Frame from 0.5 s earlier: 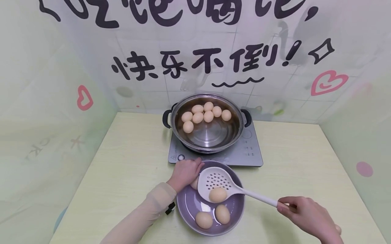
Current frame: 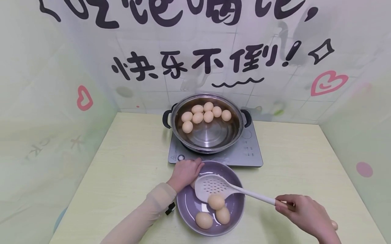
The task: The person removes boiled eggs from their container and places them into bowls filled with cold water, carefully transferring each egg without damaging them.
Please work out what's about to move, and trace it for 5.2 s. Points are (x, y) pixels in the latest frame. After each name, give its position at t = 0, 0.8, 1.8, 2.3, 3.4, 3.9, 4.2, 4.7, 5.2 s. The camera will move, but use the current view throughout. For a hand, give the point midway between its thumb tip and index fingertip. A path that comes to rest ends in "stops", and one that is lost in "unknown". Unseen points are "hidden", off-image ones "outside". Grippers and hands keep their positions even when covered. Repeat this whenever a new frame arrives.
white slotted spoon with wooden handle: (241, 190) (243, 180) (219, 124) (214, 126) (220, 141) (221, 142) (221, 142) (224, 145) (228, 150)
brown egg: (216, 201) (212, 190) stops
brown egg: (188, 127) (188, 127) (188, 127) (184, 130) (196, 142) (198, 141) (198, 141) (201, 138) (204, 145)
right hand: (269, 204) (274, 195) (239, 140) (231, 140) (240, 157) (241, 158) (242, 157) (246, 160) (255, 165)

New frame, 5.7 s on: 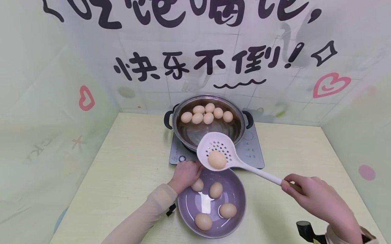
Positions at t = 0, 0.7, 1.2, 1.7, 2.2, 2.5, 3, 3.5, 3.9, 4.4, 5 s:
white slotted spoon with wooden handle: (244, 165) (250, 186) (251, 199) (250, 202) (249, 195) (250, 189) (250, 133) (243, 116) (238, 116) (235, 124) (226, 131)
brown egg: (217, 160) (223, 181) (223, 201) (221, 213) (216, 221) stops
brown egg: (208, 118) (208, 118) (208, 118) (208, 118) (208, 118) (208, 118) (208, 118) (208, 118) (208, 118) (204, 126) (194, 134)
right hand: (275, 187) (282, 207) (284, 215) (283, 216) (283, 210) (284, 204) (279, 162) (262, 139) (256, 137) (254, 142) (246, 148)

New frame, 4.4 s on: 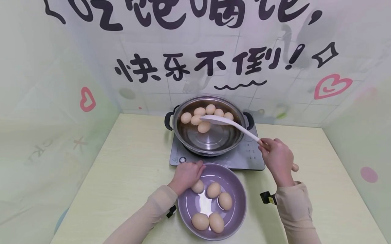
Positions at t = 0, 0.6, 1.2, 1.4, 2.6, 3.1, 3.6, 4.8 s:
white slotted spoon with wooden handle: (235, 125) (227, 133) (219, 138) (219, 139) (223, 144) (225, 145) (234, 147) (259, 189)
brown egg: (204, 127) (194, 135) (192, 140) (194, 142) (203, 144) (203, 142) (211, 143) (234, 187)
right hand: (255, 144) (247, 150) (240, 154) (240, 155) (248, 162) (248, 160) (259, 164) (293, 212)

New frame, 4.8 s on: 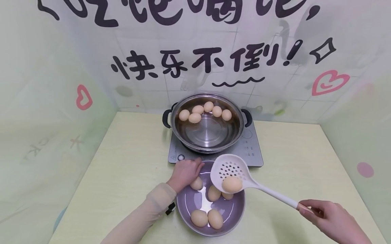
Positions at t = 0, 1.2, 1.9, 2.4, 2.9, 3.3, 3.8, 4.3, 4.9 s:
white slotted spoon with wooden handle: (257, 186) (258, 192) (255, 168) (242, 127) (231, 116) (225, 115) (222, 118) (215, 128) (214, 135)
brown egg: (232, 184) (226, 211) stops
brown egg: (195, 118) (195, 118) (195, 118) (195, 118) (195, 118) (195, 118) (192, 122) (186, 132) (191, 140)
right hand: (291, 208) (295, 213) (289, 191) (267, 152) (252, 137) (245, 133) (240, 135) (235, 143) (236, 153)

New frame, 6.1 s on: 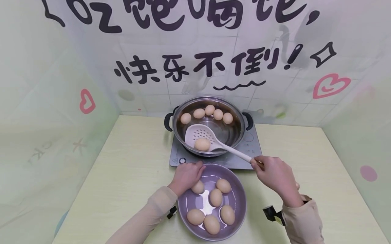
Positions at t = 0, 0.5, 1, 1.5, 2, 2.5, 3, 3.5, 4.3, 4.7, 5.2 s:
white slotted spoon with wooden handle: (224, 146) (227, 146) (230, 147) (243, 156) (257, 181) (267, 189) (266, 190) (267, 182) (238, 125) (228, 121) (217, 120)
brown egg: (202, 144) (203, 144) (209, 139) (221, 149) (231, 174) (238, 185) (230, 198) stops
right hand: (248, 165) (250, 165) (253, 166) (270, 179) (289, 208) (301, 215) (302, 215) (302, 208) (259, 150) (245, 145) (233, 142)

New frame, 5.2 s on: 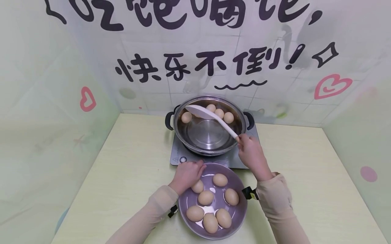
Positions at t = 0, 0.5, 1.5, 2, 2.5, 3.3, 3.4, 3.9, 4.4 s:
white slotted spoon with wooden handle: (219, 119) (212, 126) (214, 140) (220, 143) (223, 145) (239, 153) (242, 156) (251, 173) (253, 186)
brown egg: (186, 117) (184, 126) (192, 140) (196, 140) (201, 141) (215, 147) (218, 151) (225, 169) (227, 183)
right hand: (234, 141) (228, 146) (234, 163) (240, 162) (245, 164) (264, 175) (269, 181) (282, 201) (285, 210)

